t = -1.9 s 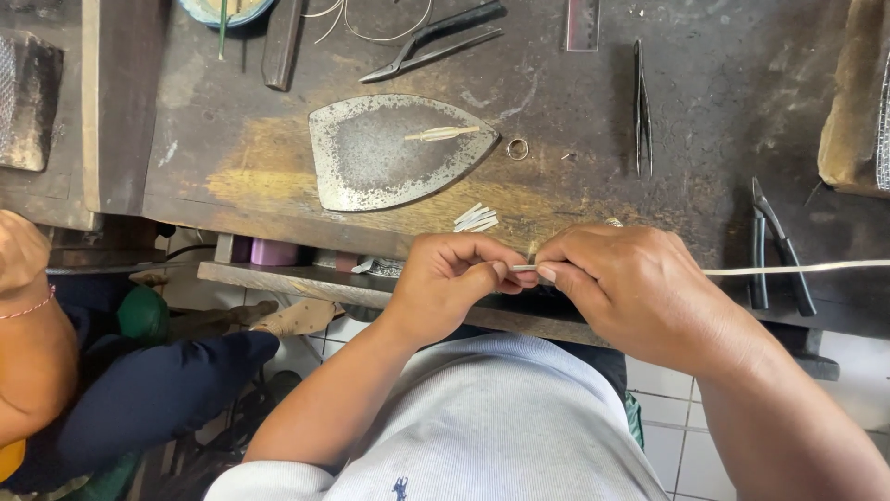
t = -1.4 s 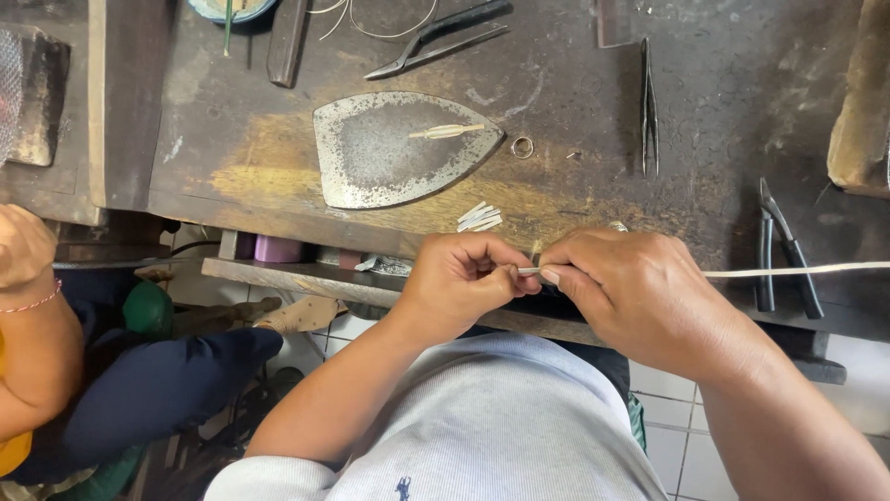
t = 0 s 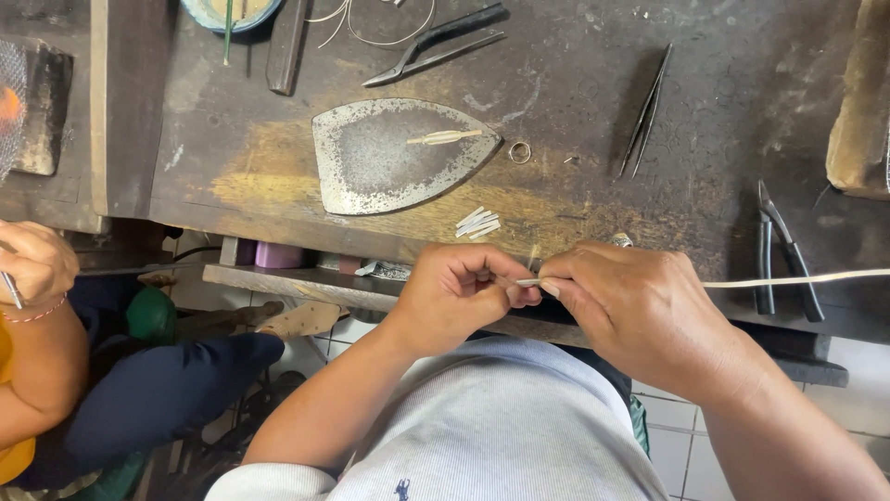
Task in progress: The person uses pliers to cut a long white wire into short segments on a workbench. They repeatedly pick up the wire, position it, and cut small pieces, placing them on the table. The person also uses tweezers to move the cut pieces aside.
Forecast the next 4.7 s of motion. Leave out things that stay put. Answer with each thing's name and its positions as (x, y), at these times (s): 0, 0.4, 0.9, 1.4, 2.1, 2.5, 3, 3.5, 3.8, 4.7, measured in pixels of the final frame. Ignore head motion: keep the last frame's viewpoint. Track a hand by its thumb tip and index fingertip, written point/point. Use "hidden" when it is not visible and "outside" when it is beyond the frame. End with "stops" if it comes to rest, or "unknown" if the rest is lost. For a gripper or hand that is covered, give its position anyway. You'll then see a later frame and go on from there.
long white wire: (751, 283) (780, 278) (778, 281) (761, 283) (747, 285) (755, 291) (831, 289) (797, 301) (800, 313) (786, 333)
black-handled cutting pliers: (779, 244) (779, 244) (779, 244) (779, 244) (779, 244) (779, 244) (779, 244) (752, 352) (609, 404) (577, 373)
left hand: (525, 290)/(531, 288) (530, 284)/(530, 288) (530, 285)/(529, 291) (503, 280)/(526, 271) (530, 298)/(526, 302) (528, 297)/(529, 305) (531, 296)/(532, 302) (541, 301)/(543, 310) (546, 312)/(546, 321) (550, 328)/(553, 341)
right hand: (562, 281)/(550, 280) (575, 269)/(560, 271) (564, 277)/(551, 280) (557, 284)/(546, 283) (559, 286)/(548, 299) (562, 293)/(555, 311) (779, 333)/(766, 317) (749, 389)/(735, 373) (600, 412)/(588, 426) (560, 373)/(557, 360)

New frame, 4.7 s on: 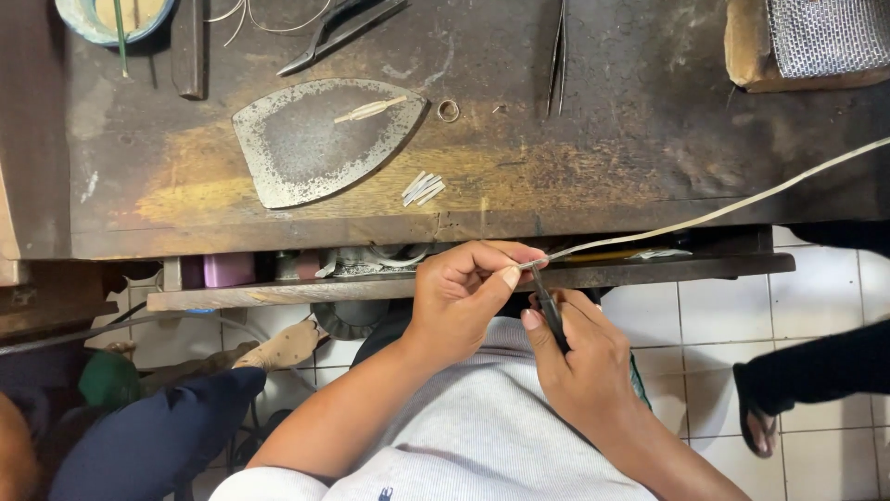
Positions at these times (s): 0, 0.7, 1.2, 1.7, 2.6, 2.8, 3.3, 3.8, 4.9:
long white wire: (723, 210) (722, 213) (570, 232) (569, 214) (699, 170) (697, 179) (691, 183) (692, 190) (680, 188)
black-handled cutting pliers: (549, 309) (551, 310) (643, 221) (596, 196) (552, 203) (541, 210) (516, 234) (497, 224) (490, 220)
left hand: (512, 269)/(517, 280) (514, 278)/(510, 288) (504, 260)/(497, 271) (397, 179)/(405, 173) (475, 240)/(477, 244) (481, 242)/(483, 252) (484, 253)/(478, 265) (482, 255)/(474, 271) (465, 249)/(474, 243)
right hand: (533, 314)/(530, 305) (536, 313)/(545, 334) (629, 234)/(633, 215) (594, 213)/(604, 209) (551, 225)/(563, 217) (542, 235)/(552, 231) (520, 249)/(509, 260) (502, 240)/(519, 256) (500, 237)/(521, 252)

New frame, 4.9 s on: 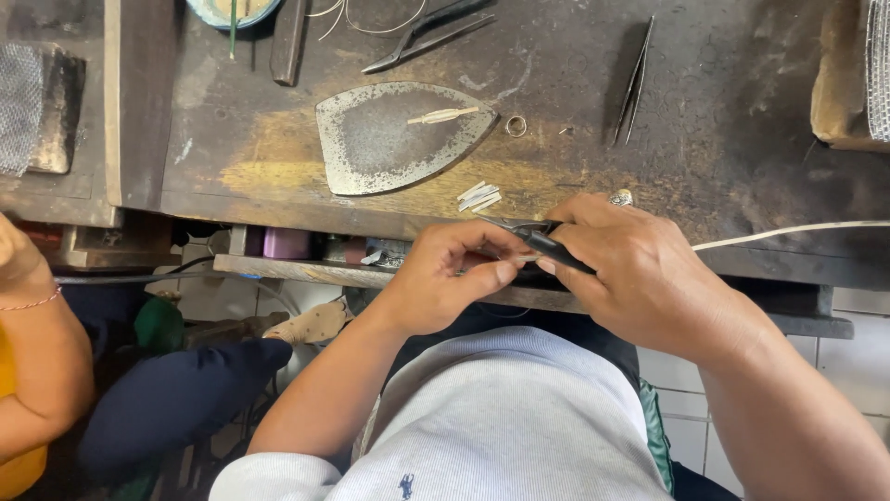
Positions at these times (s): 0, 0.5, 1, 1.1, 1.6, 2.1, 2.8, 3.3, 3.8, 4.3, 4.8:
long white wire: (737, 239) (730, 245) (730, 246) (732, 247) (770, 246) (750, 246) (770, 256) (811, 276) (830, 284) (829, 275) (643, 272)
black-handled cutting pliers: (540, 241) (534, 244) (536, 247) (537, 248) (570, 232) (548, 244) (674, 331) (608, 332) (609, 342) (607, 335) (717, 281)
left hand: (510, 264)/(520, 259) (513, 263)/(525, 266) (516, 268)/(530, 269) (525, 270)/(525, 272) (525, 267)/(524, 272) (531, 276)/(533, 264) (559, 266)/(554, 274) (583, 285)/(580, 297) (596, 299)/(588, 310) (588, 300)/(586, 309) (564, 280)/(551, 292)
right hand: (548, 259)/(565, 275) (552, 260)/(565, 276) (553, 262)/(561, 276) (551, 261)/(559, 275) (571, 261)/(582, 258) (559, 261)/(577, 279) (627, 333)/(645, 369) (588, 334)/(597, 359) (591, 342)/(596, 369) (589, 337)/(602, 376) (686, 292)/(701, 273)

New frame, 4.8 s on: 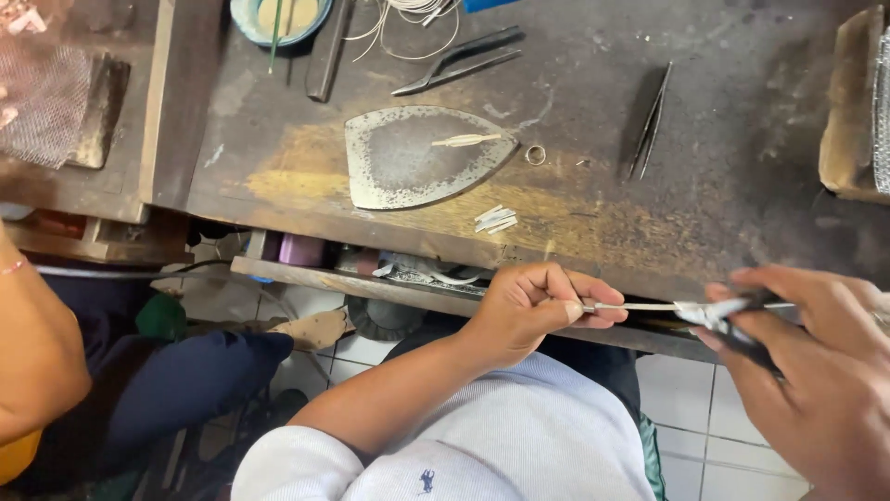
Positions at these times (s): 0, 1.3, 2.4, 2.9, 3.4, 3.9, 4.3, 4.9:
long white wire: (661, 306) (785, 268) (788, 303) (788, 302) (784, 302) (786, 304) (800, 304) (803, 307)
black-handled cutting pliers: (733, 320) (637, 276) (588, 299) (599, 295) (594, 291) (595, 289) (611, 281) (599, 288)
left hand: (581, 307)/(568, 318) (537, 288)/(540, 289) (576, 324)/(560, 334) (571, 317)/(576, 316) (546, 307)/(568, 310) (549, 307)/(572, 311) (568, 306)/(566, 314) (569, 314)/(572, 309)
right hand: (702, 328)/(718, 311) (637, 290)/(633, 285) (594, 319)/(583, 318) (603, 309)/(596, 312) (598, 305)/(605, 318) (600, 308)/(610, 319) (611, 301)/(609, 303) (604, 307)/(619, 323)

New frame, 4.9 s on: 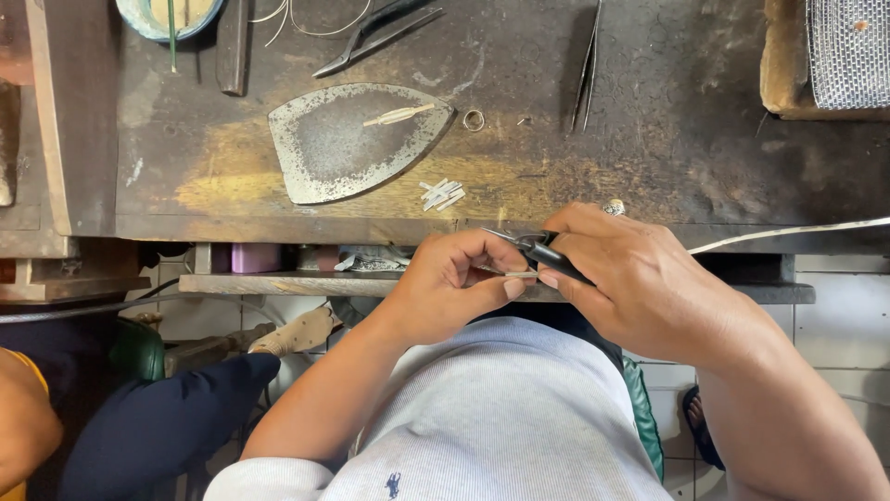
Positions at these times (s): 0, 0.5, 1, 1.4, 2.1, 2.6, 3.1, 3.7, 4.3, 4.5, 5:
long white wire: (737, 239) (759, 240) (801, 249) (841, 259) (849, 276) (831, 255) (623, 276) (594, 260) (579, 250) (558, 241) (712, 234)
black-handled cutting pliers: (540, 250) (554, 248) (624, 340) (614, 342) (617, 359) (605, 335) (669, 265) (643, 249) (623, 240) (601, 230) (601, 246)
short white wire piece: hidden hidden hidden hidden hidden hidden hidden hidden (412, 194) (464, 236) (491, 264)
left hand: (517, 281)/(519, 275) (538, 278)/(536, 284) (580, 277)/(578, 284) (595, 297)/(597, 307) (604, 317)/(599, 329) (594, 298)/(590, 308) (572, 284)/(560, 294) (414, 181)/(421, 177) (408, 206)/(411, 200) (449, 242)/(464, 243) (479, 270)/(487, 260)
right hand: (545, 269)/(565, 282) (567, 271)/(574, 274) (597, 340)/(604, 367) (595, 345)/(590, 354) (597, 360)/(606, 388) (589, 344)/(608, 380) (672, 273)/(674, 257) (617, 256)/(664, 284) (598, 245)/(625, 257) (580, 239)/(591, 240) (579, 257)/(604, 267)

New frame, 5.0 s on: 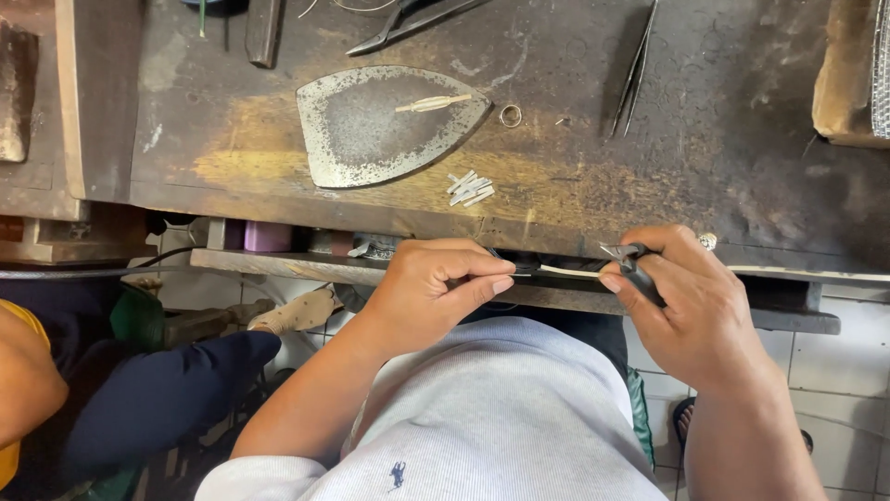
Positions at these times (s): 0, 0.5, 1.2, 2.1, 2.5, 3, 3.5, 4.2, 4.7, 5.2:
long white wire: (758, 270) (756, 282) (755, 282) (759, 293) (745, 307) (770, 301) (741, 294) outside outside (731, 153)
black-handled cutting pliers: (636, 269) (629, 291) (595, 273) (600, 276) (580, 273) (567, 275) (571, 273) hidden hidden hidden
short white wire piece: (519, 276) (556, 290) hidden hidden hidden hidden hidden hidden hidden hidden
left hand: (507, 281)/(515, 272) (542, 294)/(546, 298) (541, 291)/(527, 308) (556, 290)/(545, 300) (550, 292)/(545, 305) (533, 291)/(530, 298) (537, 288)/(533, 302) (735, 294)/(729, 311) (715, 119)/(713, 130) (523, 189)/(522, 211)
right hand: (612, 278)/(635, 290) (610, 297)/(629, 309) (587, 290)/(595, 282) (593, 295)/(608, 293) (578, 291)/(591, 303) (573, 296)/(597, 300) (567, 303)/(581, 301) unknown

